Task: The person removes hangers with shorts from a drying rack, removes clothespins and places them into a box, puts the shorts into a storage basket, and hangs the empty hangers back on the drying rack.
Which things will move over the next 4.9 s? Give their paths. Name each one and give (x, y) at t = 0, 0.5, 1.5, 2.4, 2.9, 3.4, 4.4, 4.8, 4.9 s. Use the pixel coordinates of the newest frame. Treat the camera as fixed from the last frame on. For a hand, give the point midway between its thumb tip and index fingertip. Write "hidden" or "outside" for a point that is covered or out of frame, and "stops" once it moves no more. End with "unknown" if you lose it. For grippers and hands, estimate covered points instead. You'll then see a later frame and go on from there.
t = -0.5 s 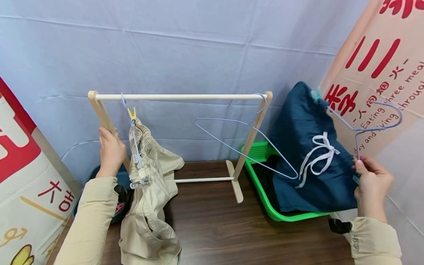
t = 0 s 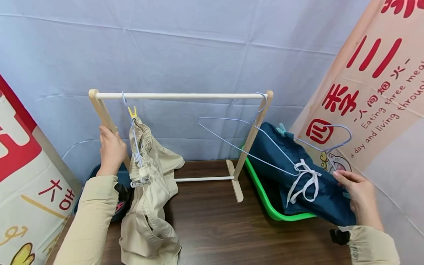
dark blue shorts with white drawstring: (298, 177) (292, 186) (288, 185) (286, 186) (285, 186) (285, 186) (289, 190) stops
light blue wire hanger: (325, 152) (304, 163) (301, 165) (300, 168) (302, 169) (300, 168) (308, 170) (311, 171) (312, 172)
teal clothespin: (282, 130) (267, 149) (267, 152) (267, 153) (268, 153) (267, 153) (263, 158) (266, 158) (267, 159)
teal clothespin: (346, 195) hidden hidden hidden hidden hidden (347, 207) (350, 207) (352, 207)
left hand: (115, 126) (115, 127) (118, 123) (107, 106) (142, 100) (198, 132) (229, 169) (230, 172) (231, 172)
right hand: (338, 171) (325, 179) (321, 180) (314, 176) (314, 176) (311, 170) (316, 168) (320, 169) (321, 169)

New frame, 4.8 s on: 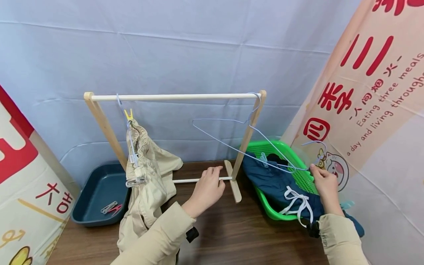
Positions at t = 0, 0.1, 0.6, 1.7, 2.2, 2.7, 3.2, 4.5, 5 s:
dark blue shorts with white drawstring: (288, 190) (289, 191) (286, 193) (287, 195) (287, 195) (288, 195) (286, 190) (293, 179) (290, 180)
light blue wire hanger: (308, 170) (309, 171) (301, 174) (297, 174) (298, 175) (305, 176) (319, 175) (336, 173) (329, 172)
teal clothespin: (263, 158) (264, 159) (257, 171) (251, 183) (253, 186) (254, 181) (249, 178) (230, 143) (206, 121)
teal clothespin: (348, 205) (349, 206) (344, 201) (338, 190) (339, 192) (345, 199) (354, 210) hidden hidden
left hand: (227, 173) (228, 174) (236, 175) (256, 183) (256, 184) (254, 179) (250, 176) (235, 145) (211, 127)
right hand: (317, 168) (318, 168) (308, 171) (301, 172) (303, 171) (310, 171) (325, 173) (340, 170) (332, 171)

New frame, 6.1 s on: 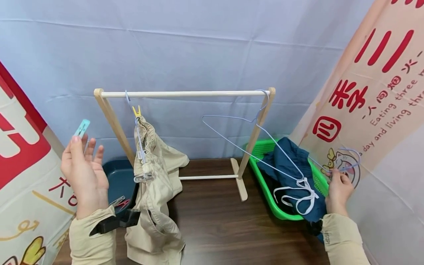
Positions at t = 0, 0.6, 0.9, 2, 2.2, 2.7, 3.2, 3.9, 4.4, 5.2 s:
dark blue shorts with white drawstring: (295, 181) (294, 181) (295, 181) (295, 181) (295, 181) (296, 181) (297, 181) (296, 180) (290, 186) (292, 194)
light blue wire hanger: (331, 170) (331, 170) (331, 170) (329, 171) (329, 170) (330, 171) (332, 172) (341, 172) (328, 171) (310, 176)
teal clothespin: (81, 130) (101, 173) (112, 185) (125, 199) (125, 199) (122, 200) stops
teal clothespin: hidden hidden hidden hidden hidden hidden hidden (360, 221) (359, 217) (352, 210)
left hand: (83, 137) (102, 175) (114, 187) (128, 201) (128, 201) (123, 190) (106, 161) (133, 135) (200, 166) (237, 186)
right hand: (336, 170) (336, 170) (334, 169) (334, 170) (334, 171) (334, 170) (337, 170) (344, 169) (334, 169) (317, 171)

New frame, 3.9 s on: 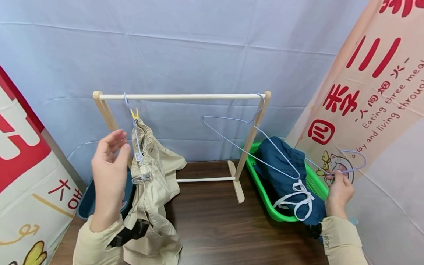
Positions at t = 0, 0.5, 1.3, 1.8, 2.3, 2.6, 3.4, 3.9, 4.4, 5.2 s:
dark blue shorts with white drawstring: (291, 181) (285, 188) (288, 195) (286, 195) (285, 195) (284, 194) (284, 196) stops
light blue wire hanger: (335, 173) (322, 172) (306, 177) (300, 178) (296, 179) (296, 180) (297, 182) (296, 181) (296, 183) (299, 180)
teal clothespin: (353, 221) (352, 217) (346, 210) (344, 208) (343, 205) (343, 203) (337, 203) (334, 203) (333, 206) (335, 207)
left hand: (131, 137) (197, 167) (234, 188) (241, 179) (241, 180) (243, 180) (244, 182) (242, 183) (242, 184) (245, 179)
right hand: (338, 171) (328, 170) (312, 173) (305, 174) (301, 176) (302, 177) (303, 180) (351, 182) (335, 205) (339, 208)

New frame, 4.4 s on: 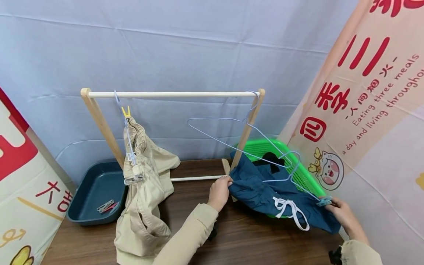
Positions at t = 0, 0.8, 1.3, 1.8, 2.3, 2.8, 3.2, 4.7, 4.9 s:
dark blue shorts with white drawstring: (278, 194) (280, 195) (285, 192) (291, 190) (297, 180) (290, 185) (287, 187) (280, 187) (280, 188)
light blue wire hanger: (290, 180) (292, 177) (297, 171) (312, 164) (323, 152) (301, 154) (285, 157) (262, 164) (261, 164)
teal clothespin: (325, 202) (327, 203) (335, 199) (345, 196) (350, 192) (325, 183) (311, 180) (278, 193) (277, 192)
left hand: (237, 182) (240, 178) (240, 174) (238, 176) (238, 177) (242, 177) (251, 177) (274, 191) (274, 190)
right hand: (327, 201) (331, 203) (337, 202) (350, 200) (356, 196) (330, 190) (318, 187) (286, 200) (286, 200)

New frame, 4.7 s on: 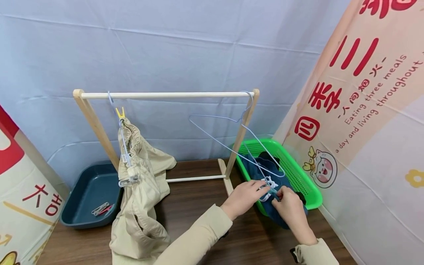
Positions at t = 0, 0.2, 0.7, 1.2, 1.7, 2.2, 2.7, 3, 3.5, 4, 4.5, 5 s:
light blue wire hanger: (257, 163) (256, 164) (252, 160) (252, 160) (267, 160) (279, 162) (285, 161) stops
teal clothespin: (273, 191) (272, 191) (272, 192) (269, 192) (253, 177) (242, 170) (227, 147) (212, 133) (190, 122) (152, 120) (101, 139) (77, 147)
left hand: (269, 190) (270, 189) (270, 189) (267, 188) (249, 175) (240, 169) (228, 151) (215, 139) (192, 130) (156, 129) (106, 146) (81, 154)
right hand: (282, 199) (281, 199) (281, 199) (280, 200) (287, 198) (294, 194) (302, 192) stops

